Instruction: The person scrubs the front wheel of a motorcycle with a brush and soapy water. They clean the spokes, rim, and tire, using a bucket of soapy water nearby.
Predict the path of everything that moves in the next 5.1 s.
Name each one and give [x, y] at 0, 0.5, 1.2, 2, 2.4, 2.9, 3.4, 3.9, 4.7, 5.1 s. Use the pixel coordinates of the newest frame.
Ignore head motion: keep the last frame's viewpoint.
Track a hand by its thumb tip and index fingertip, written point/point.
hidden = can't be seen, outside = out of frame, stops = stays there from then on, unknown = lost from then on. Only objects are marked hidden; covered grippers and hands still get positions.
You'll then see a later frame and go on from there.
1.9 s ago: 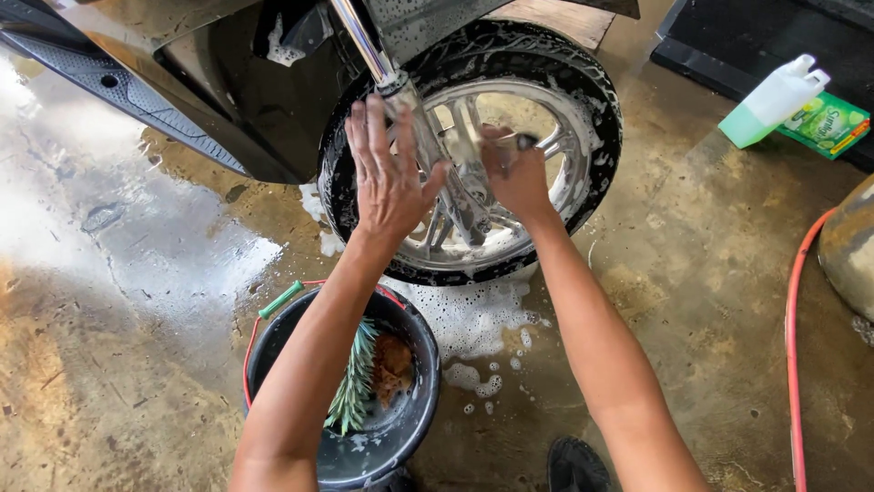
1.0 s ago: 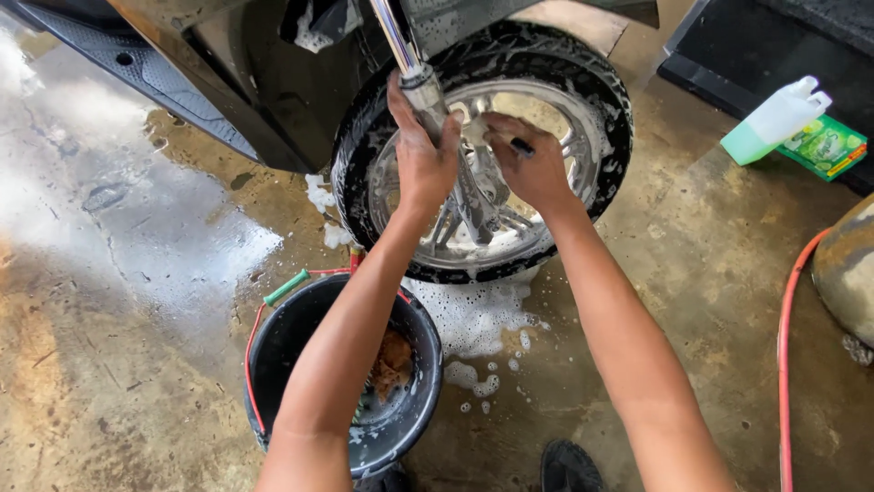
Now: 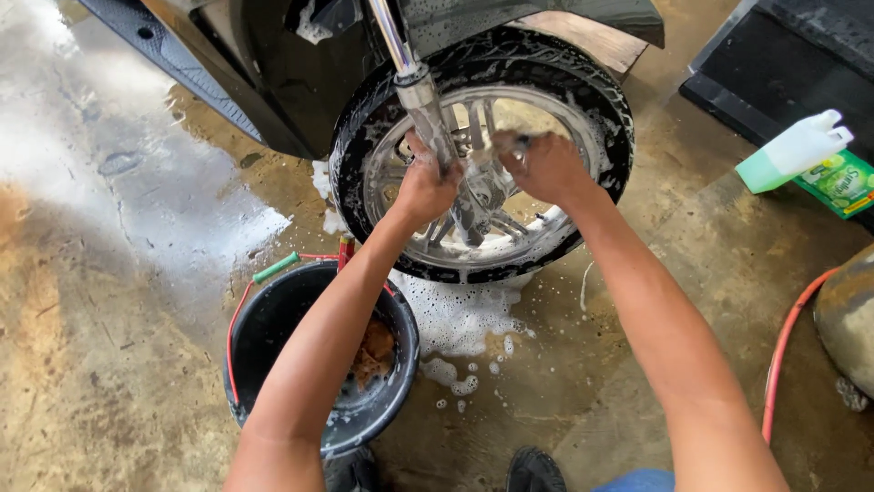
small wooden paintbrush with black tip: [508, 145] [496, 141] [508, 149] [510, 144] [511, 139] [479, 178] [487, 170] [492, 167] [513, 124] [512, 131]
left hand: [466, 171]/[418, 134] [455, 151]/[420, 131] [452, 151]/[403, 132] [464, 151]/[430, 128] [480, 177]/[474, 134] [475, 165]/[486, 142] [489, 153]/[488, 138] [487, 153]/[491, 135] [489, 153]/[487, 128] [479, 154]/[451, 97]
right hand: [489, 156]/[518, 163] [484, 144]/[492, 140] [488, 144]/[478, 131] [501, 159]/[510, 151] [497, 171]/[494, 164] [638, 121]/[680, 97] [630, 169]/[616, 166] [595, 101]/[624, 81] [503, 142]/[501, 132] [506, 153]/[506, 147]

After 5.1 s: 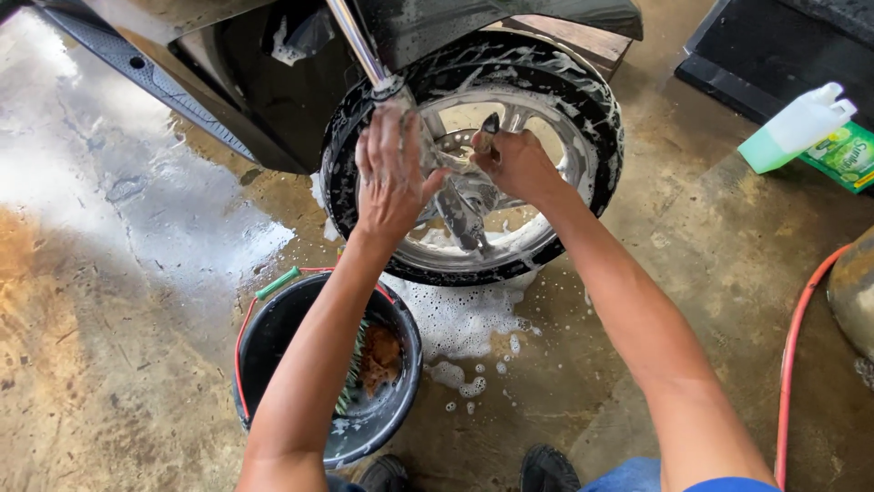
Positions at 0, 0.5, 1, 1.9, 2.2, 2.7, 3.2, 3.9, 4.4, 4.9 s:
small wooden paintbrush with black tip: [485, 138] [472, 159] [490, 151] [514, 163] [530, 149] [495, 165] [512, 167] [527, 152] [535, 140] [530, 159]
left hand: [452, 165]/[417, 112] [437, 164]/[363, 104] [462, 190]/[413, 160] [461, 213]/[460, 194] [469, 213]/[471, 198] [458, 212]/[462, 200] [469, 215]/[456, 184] [459, 237]/[466, 195] stops
right hand: [480, 161]/[480, 155] [474, 178]/[480, 178] [475, 166]/[502, 185] [504, 176]/[498, 165] [502, 146]/[502, 145] [468, 181]/[492, 193] [496, 172]/[494, 161] [499, 140]/[503, 145] [517, 136]/[525, 140] [506, 170]/[514, 193]

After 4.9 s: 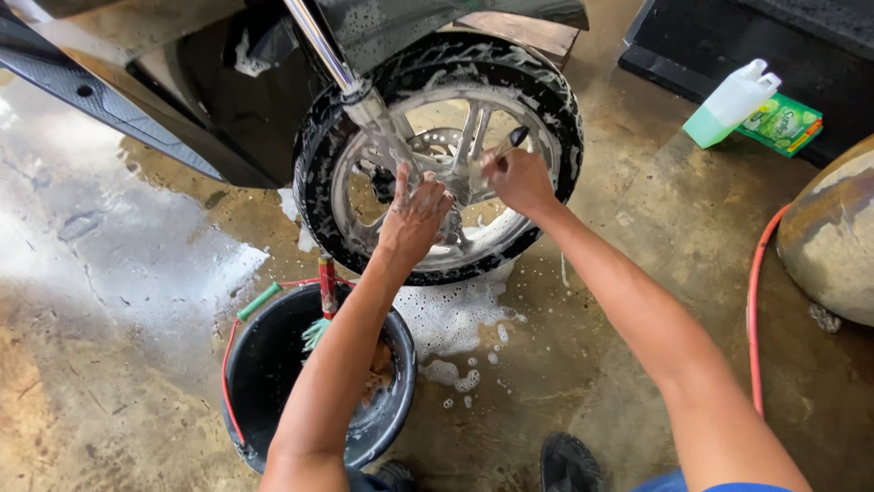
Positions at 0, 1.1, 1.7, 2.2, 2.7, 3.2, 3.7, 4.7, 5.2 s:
small wooden paintbrush with black tip: [501, 150] [514, 175] [509, 173] [509, 188] [502, 173] [512, 163] [493, 148] [516, 146] [486, 157]
right hand: [480, 163]/[489, 184] [490, 173]/[487, 169] [493, 176]/[487, 157] [490, 183]/[489, 174] [485, 165]/[485, 147] [496, 144]/[490, 123] [477, 150]/[477, 136] [497, 139]/[495, 129] [477, 161]/[475, 163]

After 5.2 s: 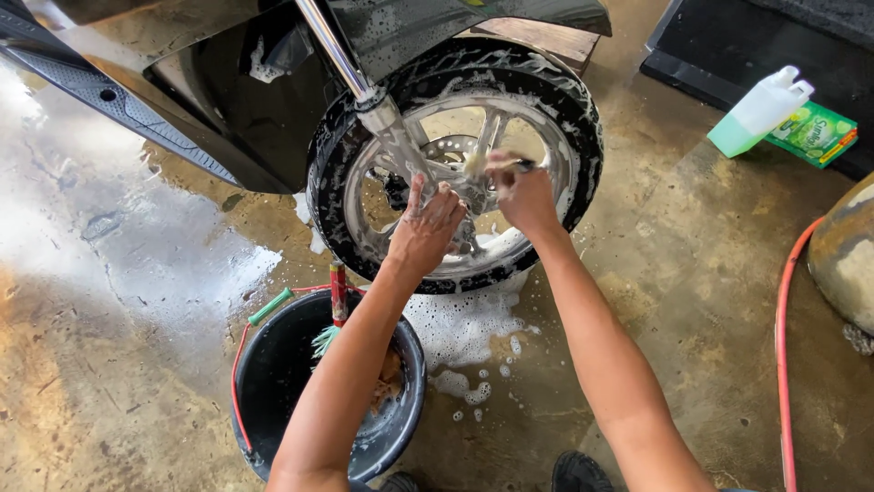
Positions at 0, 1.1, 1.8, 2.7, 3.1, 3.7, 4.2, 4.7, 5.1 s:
small wooden paintbrush with black tip: [500, 165] [516, 163] [524, 165] [524, 166] [534, 155] [535, 142] [536, 140] [532, 181] [532, 191]
right hand: [490, 169]/[489, 171] [496, 166]/[498, 178] [505, 161]/[506, 145] [510, 165]/[506, 151] [509, 146]/[514, 130] [512, 145]/[504, 150] [523, 130]/[516, 120] [503, 183]/[498, 202] [509, 185]/[500, 198]

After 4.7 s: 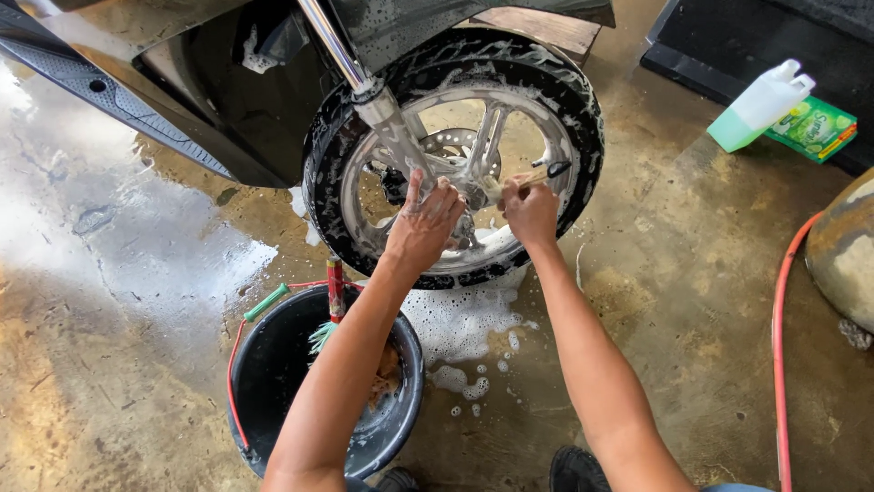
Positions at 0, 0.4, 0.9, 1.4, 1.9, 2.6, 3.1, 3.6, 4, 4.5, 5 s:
small wooden paintbrush with black tip: [531, 179] [531, 190] [518, 211] [518, 200] [534, 193] [516, 210] [556, 186] [554, 189] [544, 195] [527, 195] [505, 203]
left hand: [448, 245]/[456, 199] [448, 245]/[457, 198] [445, 245]/[454, 197] [448, 243]/[456, 196] [448, 242]/[456, 197] [445, 241]/[454, 195] [447, 237]/[453, 192] [458, 241]/[460, 206] [465, 236]/[461, 206] [461, 214]/[466, 187] [460, 213]/[464, 186]
right hand: [502, 181]/[497, 200] [508, 183]/[499, 196] [499, 200]/[498, 217] [507, 198]/[508, 179] [519, 188]/[517, 183] [500, 202]/[500, 188] [548, 181]/[553, 171] [539, 180]/[542, 166] [535, 184]/[534, 165] [538, 198]/[520, 181] [520, 198]/[520, 189]

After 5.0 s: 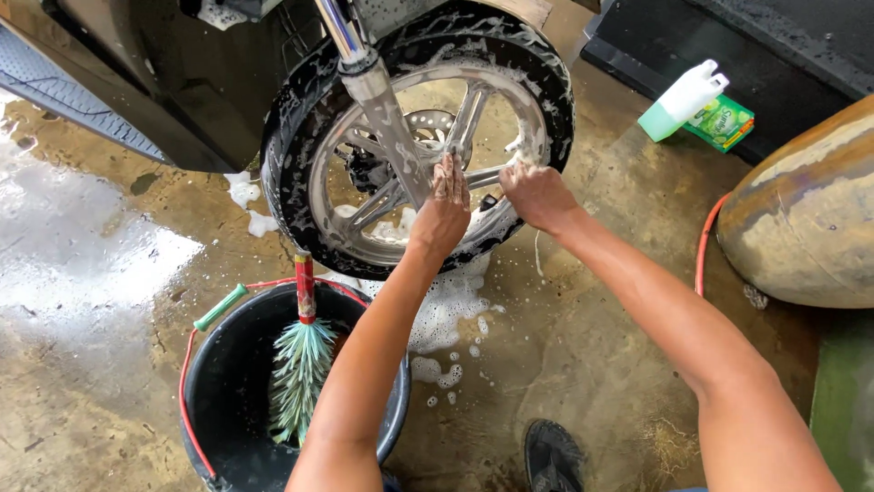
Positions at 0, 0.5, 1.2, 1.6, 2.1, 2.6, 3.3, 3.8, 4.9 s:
small wooden paintbrush with black tip: [500, 189] [523, 154] [507, 183] [529, 181] [537, 195] [517, 211] [493, 218] [541, 192] [548, 198]
left hand: [456, 198]/[458, 172] [458, 202]/[456, 182] [449, 224]/[451, 209] [454, 217]/[457, 201] [454, 214]/[464, 183] [458, 209]/[463, 180] [463, 209]/[467, 185] [444, 259]/[465, 219] [431, 288]/[433, 249]
right hand: [514, 183]/[514, 175] [534, 168]/[519, 144] [501, 189]/[494, 176] [514, 189]/[514, 185] [526, 182]/[529, 172] [507, 201]/[504, 198] [479, 210]/[475, 199] [534, 188]/[537, 177] [540, 193]/[540, 181]

